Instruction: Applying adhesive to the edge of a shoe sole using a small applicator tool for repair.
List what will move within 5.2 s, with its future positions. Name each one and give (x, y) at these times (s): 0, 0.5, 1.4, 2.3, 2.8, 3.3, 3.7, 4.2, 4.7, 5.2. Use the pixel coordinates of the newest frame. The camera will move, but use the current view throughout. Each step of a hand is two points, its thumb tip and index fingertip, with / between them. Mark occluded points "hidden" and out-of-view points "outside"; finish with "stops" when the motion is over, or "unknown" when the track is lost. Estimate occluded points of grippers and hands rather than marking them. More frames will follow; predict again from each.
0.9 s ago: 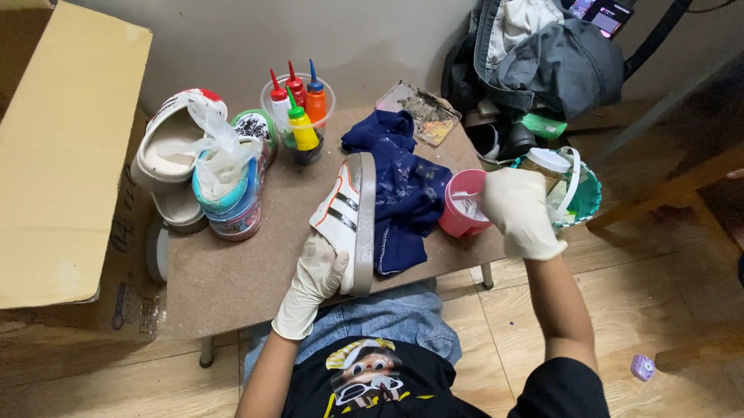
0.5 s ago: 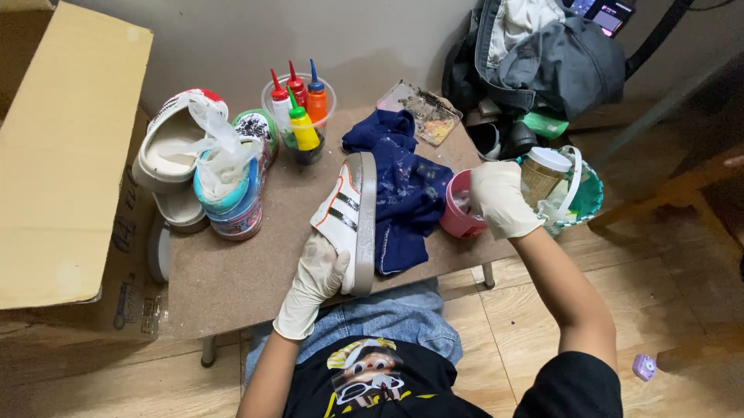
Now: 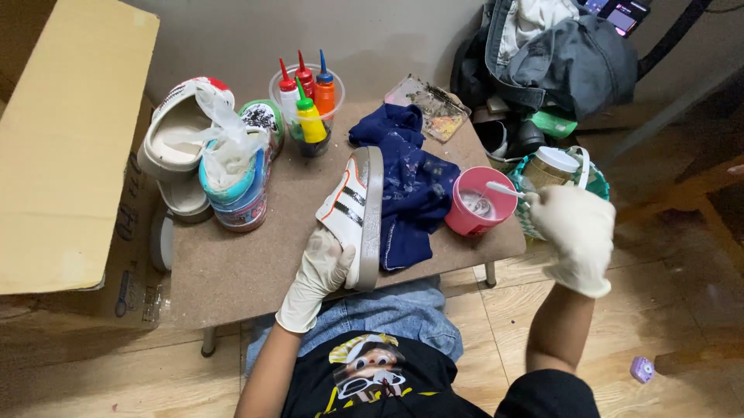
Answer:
white toothbrush: (513, 193) (403, 220) (387, 239) (393, 221) (394, 219) (378, 240) (389, 226) (388, 228) (380, 245) (383, 241)
left hand: (354, 247)/(345, 209) (352, 243)/(349, 217) (356, 244)/(355, 217) (353, 242)/(358, 217) (350, 238)/(350, 214) (346, 242)/(349, 216) stops
right hand: (532, 191)/(535, 223) (413, 224)/(412, 224) (393, 244)/(396, 239) (401, 230)/(403, 226) (402, 228)/(404, 222) (386, 244)/(384, 241) (394, 234)/(395, 228) (391, 233)/(393, 227) (390, 246)/(389, 242) (391, 243)/(391, 239)

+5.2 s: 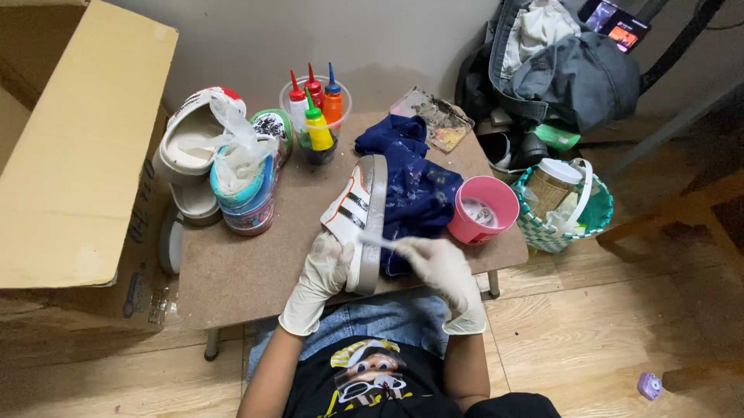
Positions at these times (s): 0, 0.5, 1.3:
white toothbrush: (388, 244) (395, 226) (412, 226)
right hand: (397, 246)/(396, 242) (401, 235)/(403, 228) (420, 226)/(417, 229)

